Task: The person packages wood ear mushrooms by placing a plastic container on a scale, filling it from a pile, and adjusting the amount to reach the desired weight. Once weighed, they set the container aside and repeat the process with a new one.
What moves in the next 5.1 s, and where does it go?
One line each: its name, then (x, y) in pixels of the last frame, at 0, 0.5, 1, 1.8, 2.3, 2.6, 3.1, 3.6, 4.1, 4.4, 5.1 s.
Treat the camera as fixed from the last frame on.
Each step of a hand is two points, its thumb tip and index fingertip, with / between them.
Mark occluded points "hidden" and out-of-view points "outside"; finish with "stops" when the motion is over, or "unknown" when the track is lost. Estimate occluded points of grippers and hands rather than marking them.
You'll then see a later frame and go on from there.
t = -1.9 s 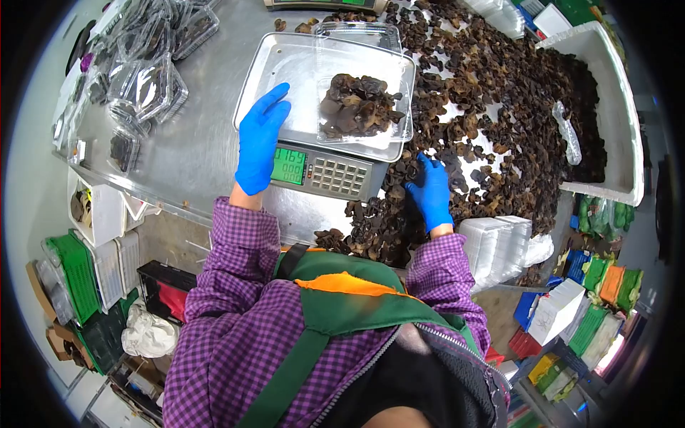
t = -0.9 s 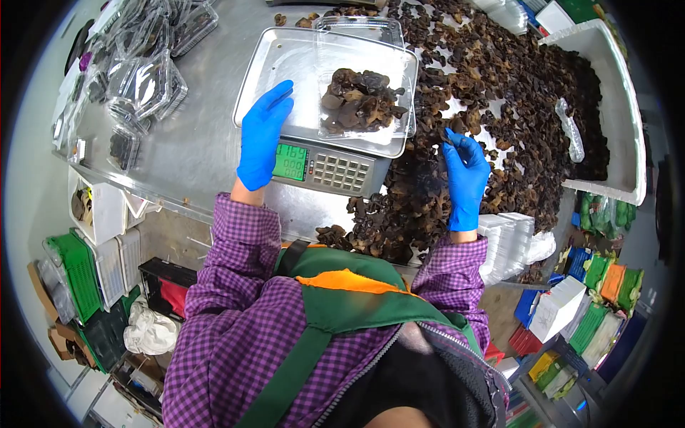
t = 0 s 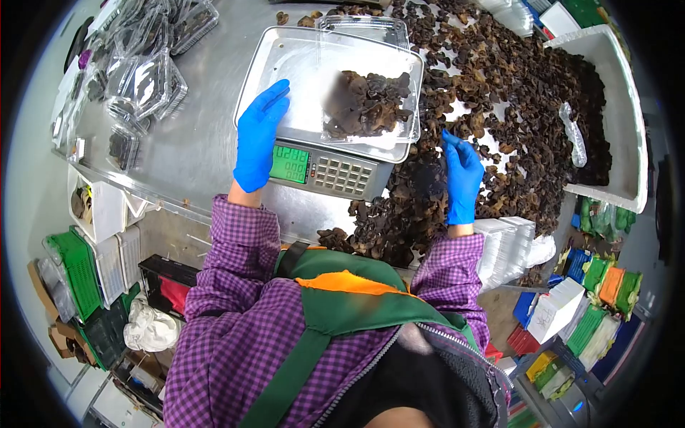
clear plastic clamshell container: (367, 91) (367, 91) (367, 91) (367, 91) (367, 91) (367, 91) (367, 91) (371, 91) (364, 111) (362, 109) (363, 102)
left hand: (284, 102)/(285, 85) (304, 111)/(303, 90) (332, 119)/(327, 93) (323, 94)/(320, 76) (286, 100)/(282, 85) (246, 102)/(246, 86) (296, 64)/(297, 50) (321, 41)/(329, 27) (320, 110)/(304, 87) (315, 137)/(309, 96) (308, 118)/(309, 96)
right hand: (447, 146)/(445, 137) (428, 166)/(429, 164) (426, 168)/(429, 165) (445, 112)/(448, 94) (418, 84)/(421, 75) (436, 99)/(441, 92) (432, 175)/(436, 179) (439, 165)/(440, 162) (410, 122)/(410, 115) (404, 140)/(405, 117) (405, 149)/(413, 124)

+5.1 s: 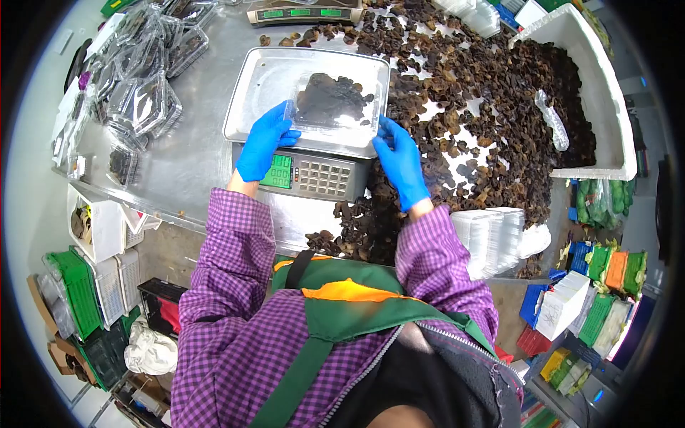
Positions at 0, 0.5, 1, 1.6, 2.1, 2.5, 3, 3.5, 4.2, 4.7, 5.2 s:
clear plastic clamshell container: (335, 105) (328, 102) (328, 102) (328, 102) (331, 105) (255, 77) (149, 105) (96, 132) stops
clear plastic clamshell container: hidden hidden hidden (468, 174) (440, 137) (379, 76) (365, 92) (355, 76) (363, 71) (342, 95) (328, 91)
handful of wood ear mushrooms: hidden hidden hidden hidden hidden hidden hidden (403, 146) (401, 128) (394, 90) (332, 108)
left hand: (288, 123)/(289, 105) (248, 129)/(252, 114) (239, 116)/(245, 101) (308, 78)/(294, 58) (317, 91)/(309, 69) (208, 78)/(197, 66) (155, 64)/(149, 56) (293, 49)/(290, 35) (326, 66)/(324, 44) (314, 99)/(306, 69) (286, 113)/(280, 91)
right hand: (377, 143)/(383, 121) (458, 232)/(469, 211) (460, 248)/(470, 247) (448, 225)/(459, 223) (414, 195)/(426, 189) (341, 132)/(336, 99) (396, 147)/(399, 123) (405, 164)/(419, 146) (402, 141)/(405, 125) (375, 104)/(391, 79) (397, 179)/(414, 135)

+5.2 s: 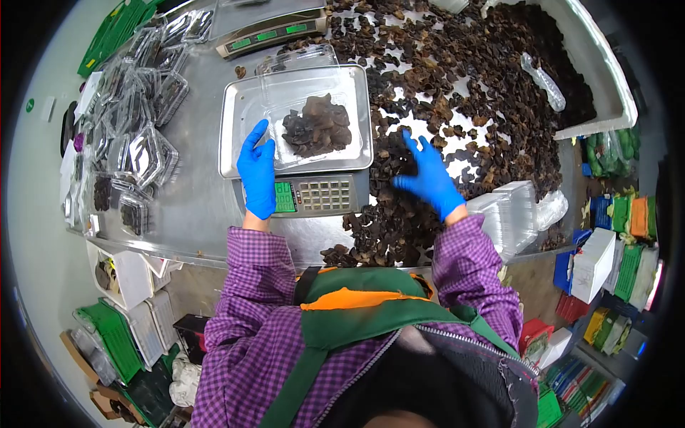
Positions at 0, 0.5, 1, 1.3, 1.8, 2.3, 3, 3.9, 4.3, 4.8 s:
clear plastic clamshell container: (306, 112) (306, 112) (306, 112) (306, 112) (306, 112) (306, 112) (311, 105) (320, 126) (322, 132) (316, 125)
handful of wood ear mushrooms: (398, 163) (414, 161) (296, 119) (297, 125) (297, 125) (297, 125) (297, 125) (297, 125) (311, 125) (307, 119)
left hand: (272, 143)/(261, 123) (276, 150)/(266, 130) (287, 147)/(273, 121) (267, 142)/(261, 125) (242, 141)/(238, 126) (252, 128)/(250, 113) (276, 121)/(269, 93) (261, 113)/(267, 97) (284, 157)/(272, 129) (280, 159)/(272, 126)
right hand: (395, 182)/(403, 134) (406, 173)/(407, 154) (306, 122)/(290, 92) (378, 131)/(378, 106) (396, 196)/(397, 183) (399, 192)/(399, 181) (350, 102)/(348, 70) (406, 139)/(406, 128) (367, 161)/(370, 148) (360, 142)/(360, 138)

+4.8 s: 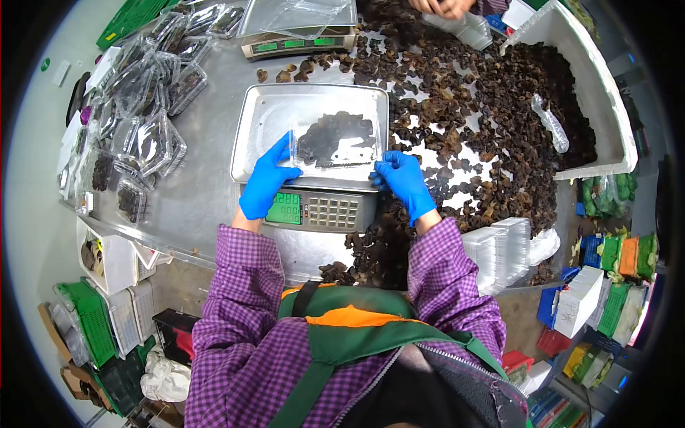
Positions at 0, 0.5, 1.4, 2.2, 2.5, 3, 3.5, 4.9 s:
clear plastic clamshell container: (335, 142) (336, 138) (336, 138) (125, 104) hidden hidden hidden hidden
clear plastic clamshell container: hidden hidden (509, 238) (408, 134) (338, 133) (334, 130) (334, 130) (335, 125)
handful of wood ear mushrooms: (335, 139) (336, 135) (336, 135) (124, 102) hidden hidden hidden hidden
handful of wood ear mushrooms: (329, 136) (329, 133) (329, 133) (123, 101) hidden hidden hidden hidden
handful of wood ear mushrooms: hidden hidden hidden hidden hidden hidden (521, 155) (415, 120)
left hand: (297, 171)/(293, 136) (250, 171)/(247, 154) (293, 128)/(278, 111) (130, 138)/(128, 128) (234, 124)/(230, 108) (286, 137)/(278, 116) (294, 142)/(288, 127) (309, 155)/(290, 129)
right hand: (376, 166)/(375, 162) (486, 230)/(495, 212) (495, 258)/(501, 252) (395, 196)/(391, 182) (344, 176)/(335, 146) (522, 163)/(540, 157) (514, 154)/(530, 155) (407, 131)/(403, 110)

